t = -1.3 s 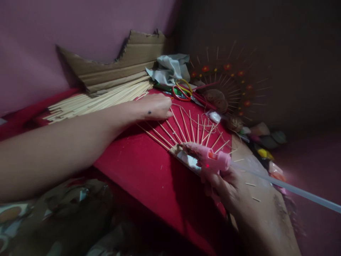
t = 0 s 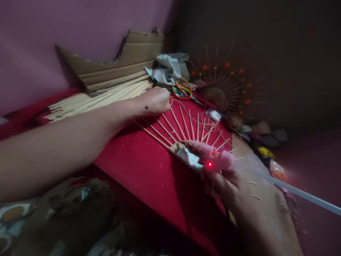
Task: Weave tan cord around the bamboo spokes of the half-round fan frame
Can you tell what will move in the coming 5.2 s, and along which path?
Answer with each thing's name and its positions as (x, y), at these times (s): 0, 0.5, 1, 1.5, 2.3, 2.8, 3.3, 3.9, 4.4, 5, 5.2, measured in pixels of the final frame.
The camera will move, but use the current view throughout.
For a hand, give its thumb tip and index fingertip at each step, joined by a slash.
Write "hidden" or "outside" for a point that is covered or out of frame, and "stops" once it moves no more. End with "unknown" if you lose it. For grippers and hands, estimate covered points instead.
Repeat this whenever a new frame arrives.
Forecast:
pink hot glue gun: (214, 159) (211, 157) (207, 155) (232, 156) hidden hidden hidden hidden hidden hidden hidden
tan cord: (189, 116) (188, 115) (188, 115) (189, 116) (209, 125) (205, 127) (197, 119) (186, 125) (182, 129) (180, 136) (179, 137)
left hand: (169, 104)/(164, 107) (171, 103)/(167, 106) (169, 102)/(166, 105) (170, 100)/(168, 104) (194, 121)/(191, 121) (195, 128)/(196, 130) (190, 118)/(189, 122) (179, 116)/(177, 118) (174, 129)/(175, 129) (170, 140)/(172, 143) (170, 139)/(171, 142)

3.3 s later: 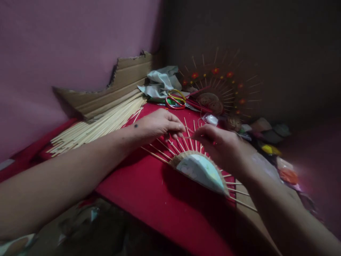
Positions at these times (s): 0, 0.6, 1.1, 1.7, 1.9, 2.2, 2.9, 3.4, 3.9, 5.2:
tan cord: (191, 132) (183, 138) (179, 142) (179, 149) (178, 150) (178, 151) (178, 150) (181, 142) (184, 137) (188, 137)
left hand: (185, 130)/(184, 135) (174, 129)/(173, 131) (171, 143)/(172, 143) (169, 155)/(171, 158) (169, 153)/(170, 156) (171, 152)/(170, 156) (169, 152)/(170, 155) (172, 152)/(171, 155) (173, 153)/(170, 155) (169, 143)/(171, 146)
right hand: (199, 136)/(195, 140) (186, 149)/(184, 153) (181, 151)/(180, 157) (180, 153)/(176, 156) (180, 152)/(175, 155) (180, 153)/(176, 154) (182, 153)/(177, 155) (182, 147)/(180, 154) (183, 159)/(177, 163) (228, 161)/(224, 157)

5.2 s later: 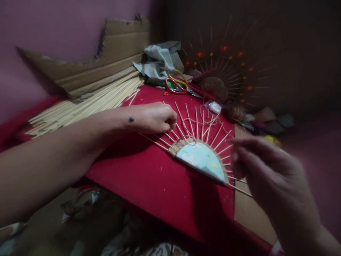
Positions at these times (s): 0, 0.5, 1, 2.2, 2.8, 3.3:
half-round fan frame with bamboo spokes: (200, 155) (206, 156) (210, 155) (257, 149) (261, 150) (260, 156)
tan cord: (190, 122) (215, 121) (215, 121) (254, 79) (246, 79) (265, 72)
left hand: (168, 129)/(170, 132) (172, 153)/(172, 145) (168, 156)/(178, 145) (239, 106)/(228, 108) (231, 95)/(221, 101) (270, 63)/(259, 70)
right hand: (234, 149)/(229, 144) (225, 184)/(216, 181) (229, 180)/(210, 172) (256, 156)/(252, 144) (258, 158)/(252, 144) (258, 159)/(249, 146)

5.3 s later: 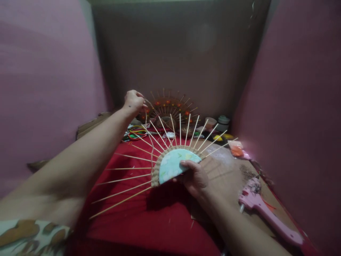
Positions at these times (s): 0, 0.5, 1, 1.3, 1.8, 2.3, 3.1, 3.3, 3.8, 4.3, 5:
half-round fan frame with bamboo spokes: (177, 160) (180, 159) (182, 159) (181, 159) (181, 159) (183, 159) (188, 157) (189, 156) (189, 154) stops
tan cord: hidden (152, 133) (158, 139) (164, 145) (162, 143) (157, 142) (146, 145) (146, 147) (146, 150) stops
right hand: (182, 163)/(179, 160) (185, 161)/(186, 157) (186, 160)/(187, 156) (185, 160)/(185, 156) (186, 160)/(187, 157) (187, 160)/(187, 158) (192, 158)/(194, 155) (193, 157)/(194, 154) (194, 157)/(195, 150) stops

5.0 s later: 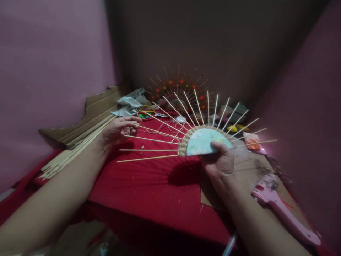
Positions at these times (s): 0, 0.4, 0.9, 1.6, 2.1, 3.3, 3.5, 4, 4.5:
half-round fan frame with bamboo spokes: (206, 139) (206, 140) (205, 141) (190, 153) (195, 147) (203, 135) (203, 135) (202, 137) (201, 137)
tan cord: (158, 131) (157, 130) (156, 127) (165, 139) (171, 135) (167, 131) (166, 130) (171, 134) (171, 134)
left hand: (138, 124)/(141, 120) (140, 128)/(142, 122) (136, 122)/(135, 113) (167, 129)/(164, 125) (172, 136)/(171, 130) unknown
right hand: (212, 143)/(212, 134) (213, 143)/(214, 133) (209, 143)/(212, 140) (198, 152)/(191, 141) (203, 147)/(198, 136) (207, 141)/(208, 131) (205, 141)/(208, 131) (202, 142)/(202, 133) (202, 143)/(202, 133)

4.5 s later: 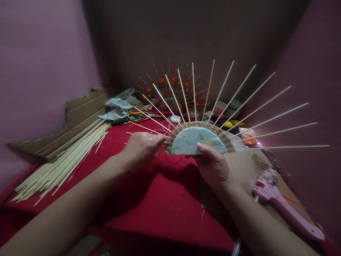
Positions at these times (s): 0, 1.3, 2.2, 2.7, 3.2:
half-round fan frame with bamboo spokes: (198, 138) (198, 138) (199, 137) (194, 146) (193, 150)
tan cord: (165, 137) (164, 136) (157, 133) (169, 138) (161, 135)
left hand: (164, 142)/(165, 141) (166, 142)/(168, 142) (127, 111)/(126, 110) (175, 148)/(181, 137) (175, 150)/(178, 148)

